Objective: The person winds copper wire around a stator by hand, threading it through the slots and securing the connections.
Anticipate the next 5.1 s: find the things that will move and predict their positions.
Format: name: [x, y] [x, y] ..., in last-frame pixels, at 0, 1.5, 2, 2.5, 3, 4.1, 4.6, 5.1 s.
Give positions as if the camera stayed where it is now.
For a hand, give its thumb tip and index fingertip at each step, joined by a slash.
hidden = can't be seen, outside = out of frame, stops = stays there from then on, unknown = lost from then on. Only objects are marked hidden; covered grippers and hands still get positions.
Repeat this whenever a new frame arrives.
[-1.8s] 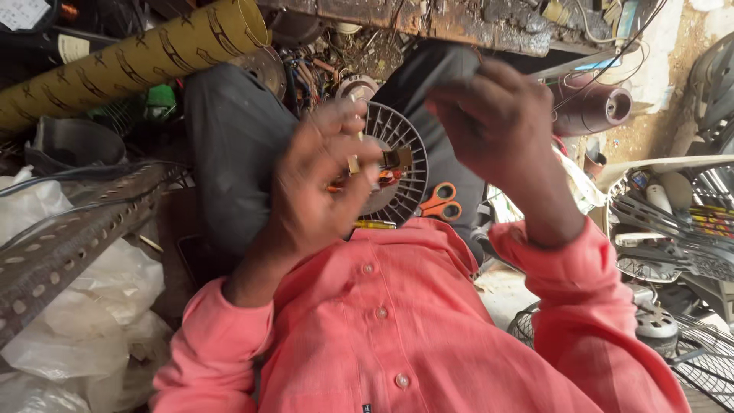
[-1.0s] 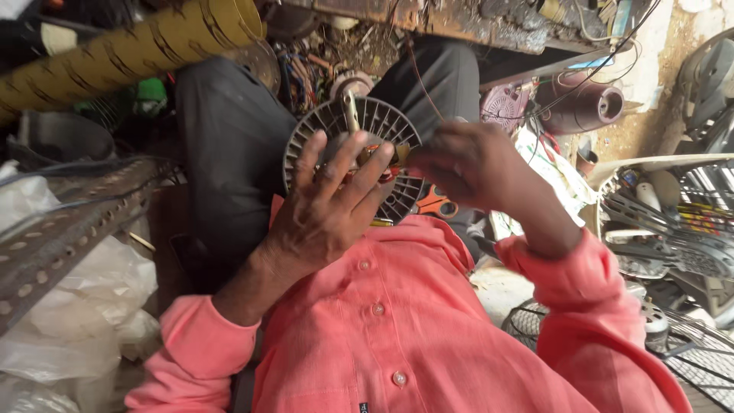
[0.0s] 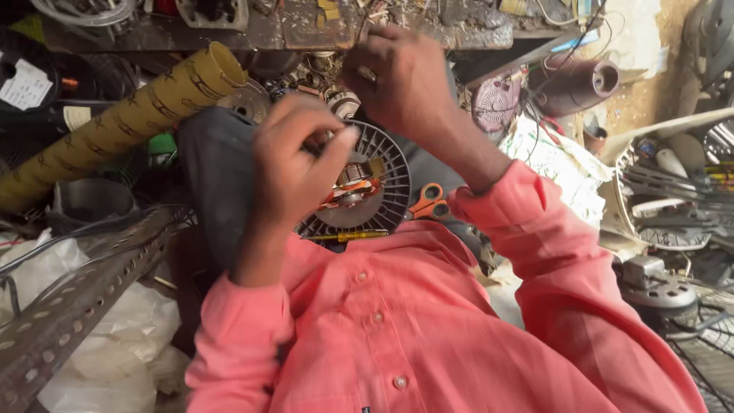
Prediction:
thin copper wire: [353, 80] [372, 206] [356, 91] [342, 108] [403, 105] [368, 74] [366, 83] [371, 80]
stator with copper coils and metal shaft: [350, 184] [344, 181] [349, 186] [344, 179] [357, 164] [347, 185] [356, 178] [330, 177]
left hand: [349, 145]/[338, 137] [324, 143]/[326, 135] [344, 124]/[330, 121] [326, 151]/[328, 145] [365, 183]/[370, 161] [345, 224]/[341, 194] [353, 176]/[358, 161] [302, 184]/[300, 168]
right hand: [354, 93]/[358, 92] [389, 212]/[388, 206] [373, 124]/[362, 111] [353, 106]/[355, 95] [399, 148]/[401, 139] [353, 142]/[353, 133] [346, 136]/[347, 125] [353, 138]/[354, 126]

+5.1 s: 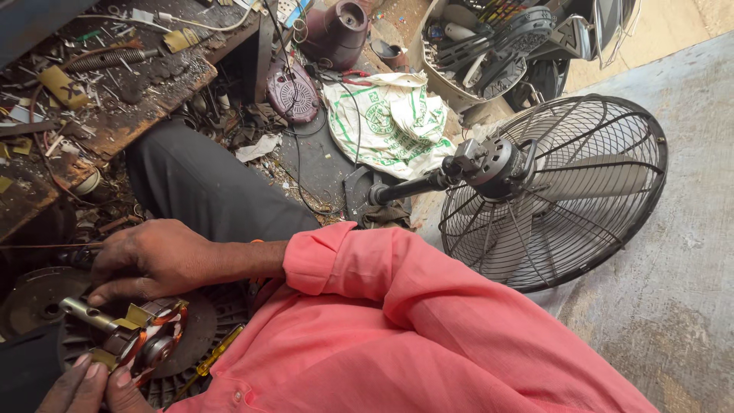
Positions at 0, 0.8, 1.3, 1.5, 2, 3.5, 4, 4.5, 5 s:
thin copper wire: [60, 245] [61, 310] [16, 273] [10, 266] [84, 323] [162, 342] [78, 296] [145, 303] [155, 356]
stator with copper coils and metal shaft: [140, 340] [150, 320] [145, 337] [143, 344] [137, 353] [127, 356] [133, 367] [98, 360] [100, 372]
left hand: [114, 379]/[92, 372] [115, 355]/[105, 345] unknown
right hand: [101, 308]/[100, 290] [207, 355]/[200, 345] [118, 313]/[110, 307] [62, 292]/[57, 277] [165, 352]/[147, 343] [212, 342]/[213, 335] [115, 304]/[115, 304] [186, 313]/[172, 319] [169, 340]/[163, 343]

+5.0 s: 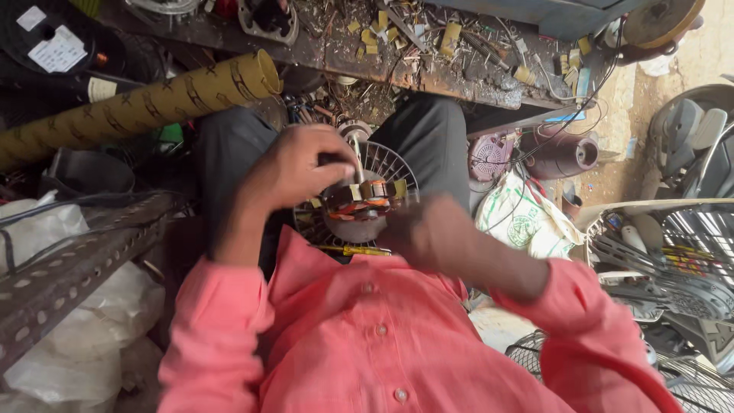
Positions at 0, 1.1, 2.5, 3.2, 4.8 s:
thin copper wire: [376, 224] [387, 113] [394, 161] [397, 199] [402, 139]
stator with copper coils and metal shaft: [361, 200] [362, 205] [365, 212] [370, 200] [348, 207]
left hand: [354, 173]/[357, 165] [374, 162]/[369, 157] [358, 242]/[370, 225] [350, 209]/[360, 197] [353, 235]/[357, 220]
right hand: [393, 225]/[389, 222] [387, 138]/[393, 135] [395, 206]/[392, 199] [404, 263]/[402, 257] [396, 232]/[391, 222]

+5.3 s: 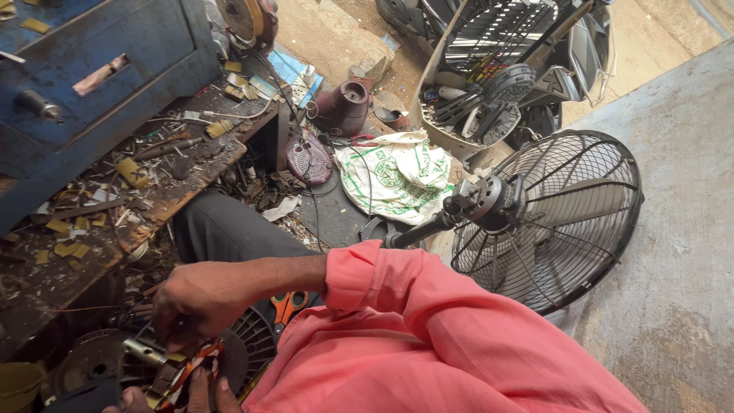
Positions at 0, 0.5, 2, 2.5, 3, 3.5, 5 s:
thin copper wire: [97, 307] [133, 308] [197, 371] [126, 326] [88, 374] [116, 311] [91, 353]
stator with copper coils and metal shaft: [183, 373] [190, 350] [189, 374] [172, 374] [197, 403] [154, 391] outside
left hand: [212, 385]/[191, 371] [209, 340]/[182, 333] [147, 393]/[143, 380] [204, 397]/[187, 380] [144, 376]/[132, 375] [176, 403]/[164, 392] outside/[88, 409]
right hand: [180, 347]/[172, 343] [172, 327]/[170, 313] [242, 391]/[241, 380] [178, 348]/[167, 349] [135, 383]/[124, 375] [186, 343]/[177, 341] [119, 353]/[110, 351]

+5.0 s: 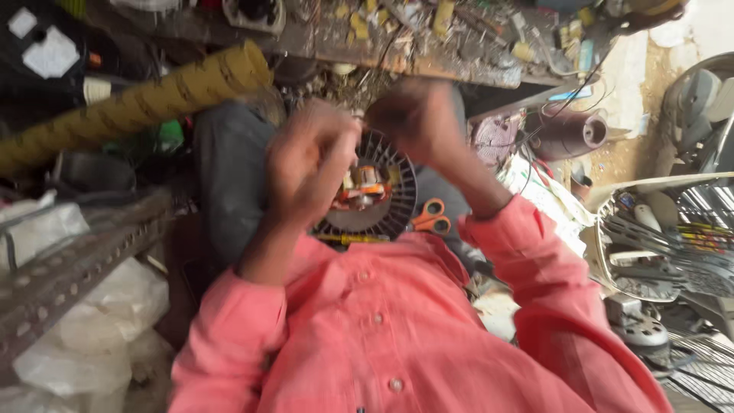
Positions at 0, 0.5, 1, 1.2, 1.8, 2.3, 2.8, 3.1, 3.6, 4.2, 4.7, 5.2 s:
thin copper wire: [367, 112] [388, 138] [414, 187] [367, 115] [381, 118] [413, 139] [391, 202] [375, 98] [403, 154] [373, 180] [371, 102] [369, 118]
stator with copper coils and metal shaft: [357, 188] [368, 186] [364, 173] [362, 179] [365, 181] [363, 173] [361, 169] [368, 195] [363, 201] [359, 188] [355, 192] [361, 187]
left hand: [351, 146]/[353, 144] [372, 195]/[377, 162] [353, 185]/[357, 170] [363, 177]/[371, 163] [377, 178]/[381, 174] [370, 181]/[374, 166] [357, 157]/[363, 147] [359, 159]/[360, 154] [351, 225]/[368, 210] [359, 168]/[354, 154] [359, 133]/[340, 127] [362, 177]/[369, 167]
right hand: [376, 131]/[374, 124] [391, 155]/[391, 148] [414, 187]/[417, 185] [370, 133]/[372, 124] [383, 139]/[381, 133] [409, 169]/[413, 161] [393, 207]/[394, 200] [378, 120]/[383, 111] [396, 210]/[389, 201] [392, 210]/[397, 205] [380, 117]/[379, 111] [371, 123]/[377, 117]

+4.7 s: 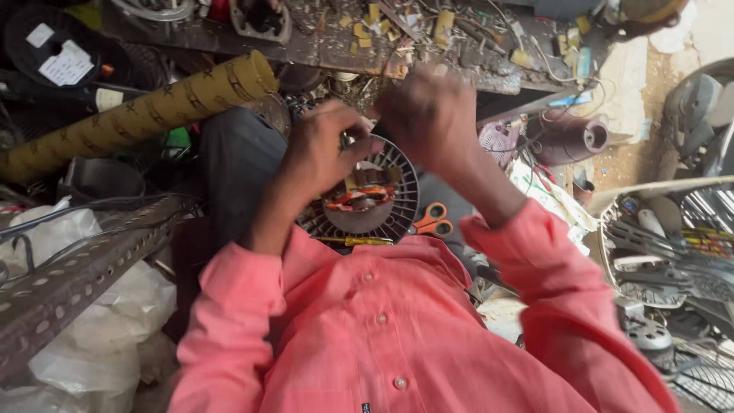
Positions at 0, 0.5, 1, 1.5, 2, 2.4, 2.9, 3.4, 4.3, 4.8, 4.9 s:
thin copper wire: [376, 101] [374, 117] [406, 148] [385, 207] [362, 179] [408, 152] [368, 99] [413, 115] [367, 116] [392, 137] [358, 127]
left hand: [365, 131]/[346, 126] [369, 173]/[376, 164] [373, 193]/[381, 173] [337, 163]/[343, 150] [347, 158]/[343, 150] [366, 202]/[369, 194] [373, 140]/[353, 131] [364, 209]/[371, 193] [361, 168]/[367, 164] [375, 192]/[377, 174] [357, 178]/[362, 172]
right hand: [385, 115]/[384, 110] [376, 122]/[382, 116] [411, 168]/[415, 158] [397, 232]/[405, 225] [373, 203]/[380, 192] [418, 167]/[414, 159] [371, 102]/[378, 94] [410, 182]/[403, 173] [366, 129]/[371, 122] [397, 155]/[398, 145] [372, 134]/[371, 126]

